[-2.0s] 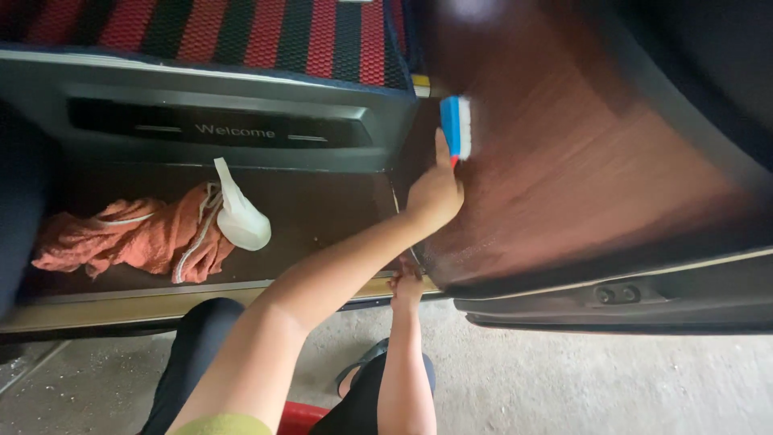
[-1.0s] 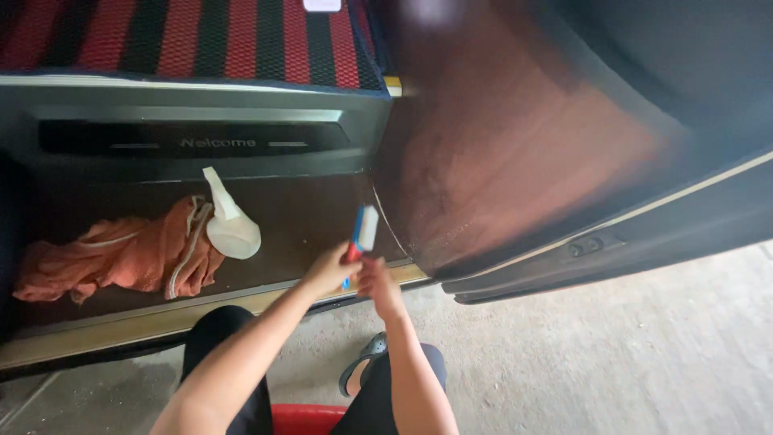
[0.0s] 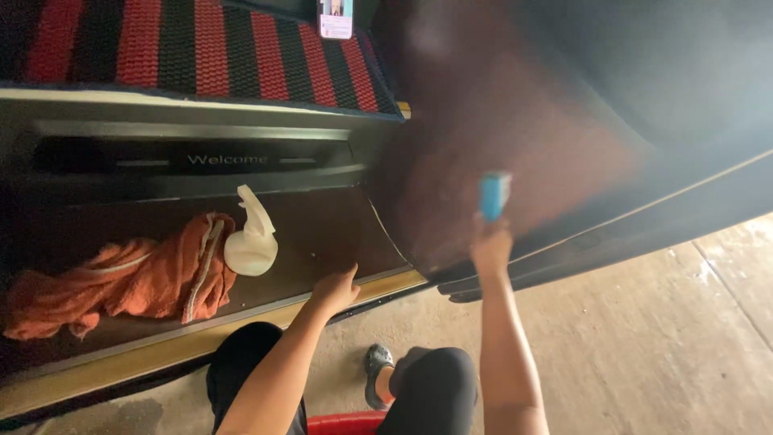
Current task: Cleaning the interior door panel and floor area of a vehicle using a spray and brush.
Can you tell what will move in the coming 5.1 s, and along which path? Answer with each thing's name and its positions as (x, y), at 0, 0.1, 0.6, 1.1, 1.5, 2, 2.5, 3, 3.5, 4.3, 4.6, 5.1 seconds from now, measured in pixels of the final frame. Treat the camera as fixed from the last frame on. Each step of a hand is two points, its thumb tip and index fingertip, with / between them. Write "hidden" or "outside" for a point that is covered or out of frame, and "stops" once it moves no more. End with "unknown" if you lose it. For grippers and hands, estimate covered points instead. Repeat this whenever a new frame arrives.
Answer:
blue scrub brush with white bristles: (493, 205) (461, 222) (493, 201) (458, 231) (442, 246) (437, 257) (445, 237) (424, 241) (414, 241) (418, 237) (413, 239) (412, 238)
right hand: (479, 214)/(492, 219) (451, 234)/(465, 235) (472, 211)/(475, 221) (441, 244)/(450, 251) (440, 260)/(455, 265) (436, 268)/(451, 270) (437, 245)/(446, 253) (414, 249)/(420, 265) (413, 251)/(417, 264) (416, 246)/(421, 258) (409, 249)/(414, 262) (408, 247)/(413, 259)

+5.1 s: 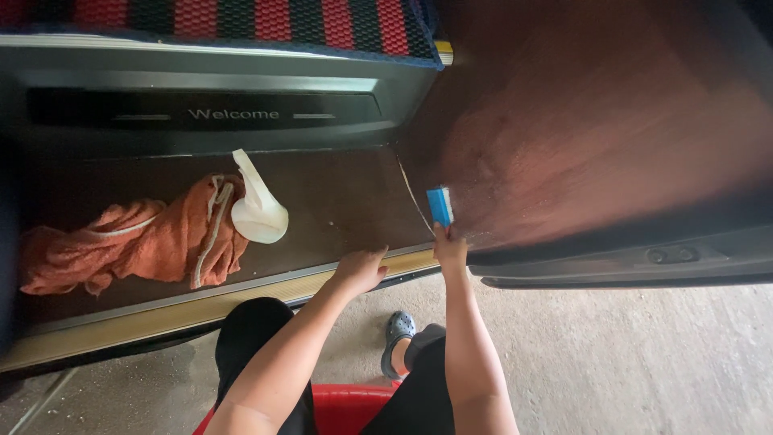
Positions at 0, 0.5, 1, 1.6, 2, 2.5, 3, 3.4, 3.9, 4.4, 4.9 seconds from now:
blue scrub brush with white bristles: (441, 213) (466, 208) (458, 204) (464, 207) (457, 204) (445, 214) (358, 232) (344, 239) (371, 212) (400, 243) (370, 209)
left hand: (386, 269)/(385, 246) (386, 269)/(385, 246) (387, 269)/(386, 245) (384, 269)/(384, 245) (385, 269)/(385, 245) (387, 265)/(383, 244) (365, 245)/(354, 248) (341, 253)/(331, 228) (372, 217)/(354, 212) (395, 242)/(382, 243) (365, 199)/(345, 214)
right hand: (436, 223)/(440, 236) (457, 219)/(452, 225) (450, 215)/(448, 230) (453, 217)/(454, 230) (446, 218)/(450, 229) (437, 229)/(438, 238) (357, 257)/(353, 258) (356, 263)/(362, 257) (389, 249)/(393, 240) (413, 249)/(416, 240) (402, 251)/(406, 242)

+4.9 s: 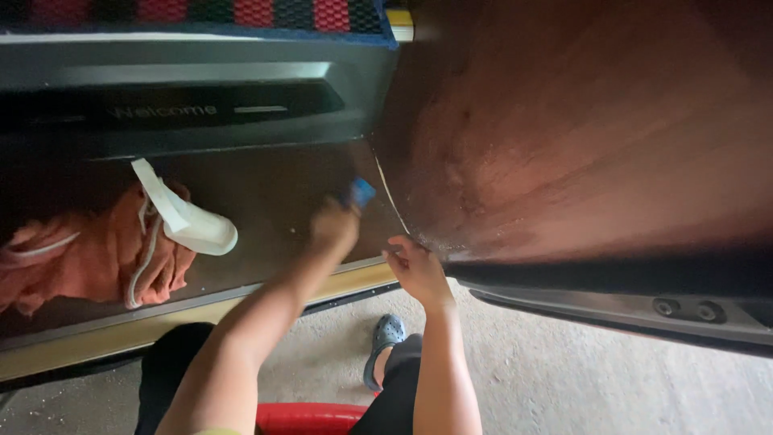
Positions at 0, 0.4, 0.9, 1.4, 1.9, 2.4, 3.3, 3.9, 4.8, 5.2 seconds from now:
blue scrub brush with white bristles: (358, 197) (344, 157) (322, 151) (340, 145) (383, 206) (336, 211) (364, 237) (342, 214) (378, 239) (384, 260)
left hand: (350, 187)/(331, 201) (348, 164)/(331, 160) (325, 169)/(318, 144) (346, 156)/(334, 148) (376, 222)/(383, 197) (334, 227)/(333, 203) (359, 249)/(360, 227) (346, 231)/(339, 207) (372, 246)/(364, 244) (375, 269)/(377, 260)

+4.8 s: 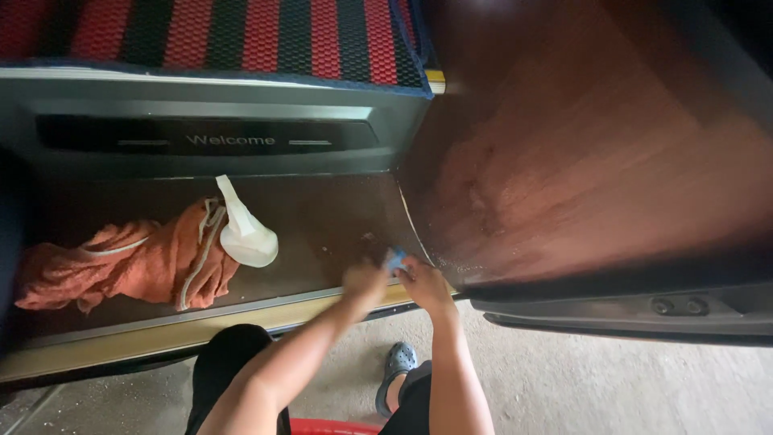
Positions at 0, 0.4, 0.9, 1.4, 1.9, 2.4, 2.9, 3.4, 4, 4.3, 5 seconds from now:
blue scrub brush with white bristles: (391, 262) (395, 283) (402, 275) (352, 263) (356, 258) (403, 253) (441, 264) (382, 267) (346, 275) (421, 217) (422, 202)
left hand: (386, 267)/(378, 267) (387, 291)/(388, 283) (385, 288)/(388, 263) (351, 268)/(345, 258) (359, 295)/(356, 271) (352, 290)/(344, 271) (344, 295)/(337, 274) (337, 298)/(338, 276) (340, 291)/(340, 276) (340, 292)/(343, 279) (337, 287)/(335, 278)
right hand: (397, 271)/(405, 263) (397, 271)/(405, 262) (398, 271)/(404, 263) (373, 278)/(379, 270) (352, 271)/(363, 263) (397, 266)/(407, 257) (433, 279)/(439, 275) (385, 290)/(397, 297) (376, 290)/(383, 289) (414, 241)/(426, 239) (423, 220)/(424, 198)

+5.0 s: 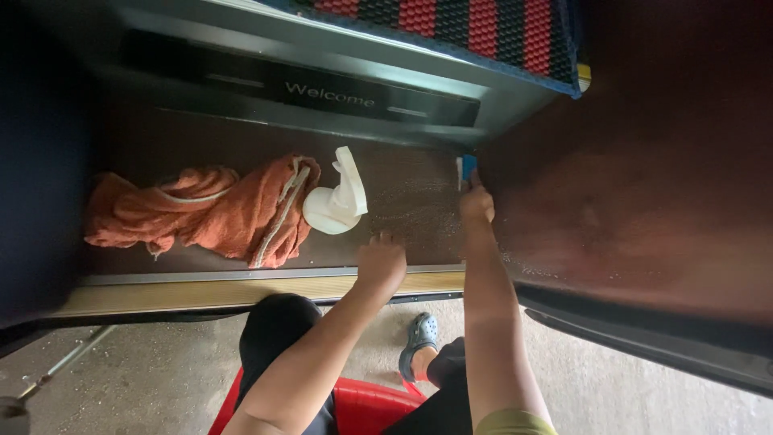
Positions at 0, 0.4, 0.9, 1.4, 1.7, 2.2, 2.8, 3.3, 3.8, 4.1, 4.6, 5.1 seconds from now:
blue scrub brush with white bristles: (467, 174) (425, 195) (410, 165) (472, 245) (407, 286) (432, 278) (461, 269) (482, 271) (474, 262) (470, 257) (410, 283) (472, 270)
left hand: (395, 254)/(392, 245) (396, 260)/(396, 241) (396, 264)/(396, 252) (405, 256)/(406, 241) (406, 247)/(406, 242) (407, 244)/(408, 243) (410, 247)/(409, 246) (408, 251)/(407, 250) (406, 254)/(405, 254) (406, 253)/(406, 252) (416, 259)/(411, 256) (418, 264)/(417, 254)
right hand: (465, 193)/(471, 170) (431, 214)/(439, 208) (418, 205)/(423, 203) (458, 259)/(471, 240) (412, 289)/(416, 271) (417, 288)/(421, 273) (455, 283)/(464, 267) (473, 282)/(484, 267) (386, 285)/(391, 281) (466, 277)/(473, 254) (412, 290)/(419, 270) (468, 294)/(481, 271)

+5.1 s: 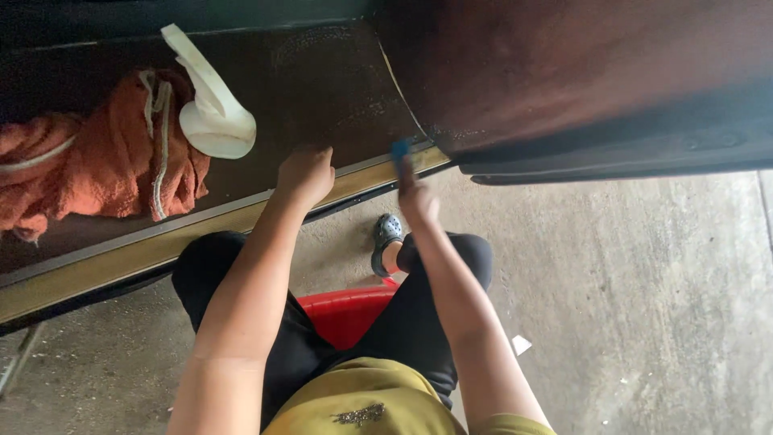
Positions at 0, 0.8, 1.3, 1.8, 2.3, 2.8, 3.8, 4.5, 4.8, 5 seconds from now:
blue scrub brush with white bristles: (402, 158) (440, 158) (430, 156) (350, 162) (333, 151) (318, 88) (573, 100) (523, 56) outside outside
left hand: (330, 166)/(327, 156) (332, 173)/(330, 155) (327, 177)/(324, 160) (356, 176)/(339, 160) (321, 169)/(314, 133) (317, 100)/(296, 64) (562, 113)/(567, 70) (521, 67)/(516, 26) outside outside
right hand: (406, 184)/(411, 156) (429, 180)/(436, 160) (422, 177)/(430, 155) (353, 183)/(371, 155) (362, 183)/(374, 128) (390, 141)/(398, 117) (418, 142)/(414, 149) (484, 142)/(482, 138) (714, 51)/(745, 30) (727, 8)/outside

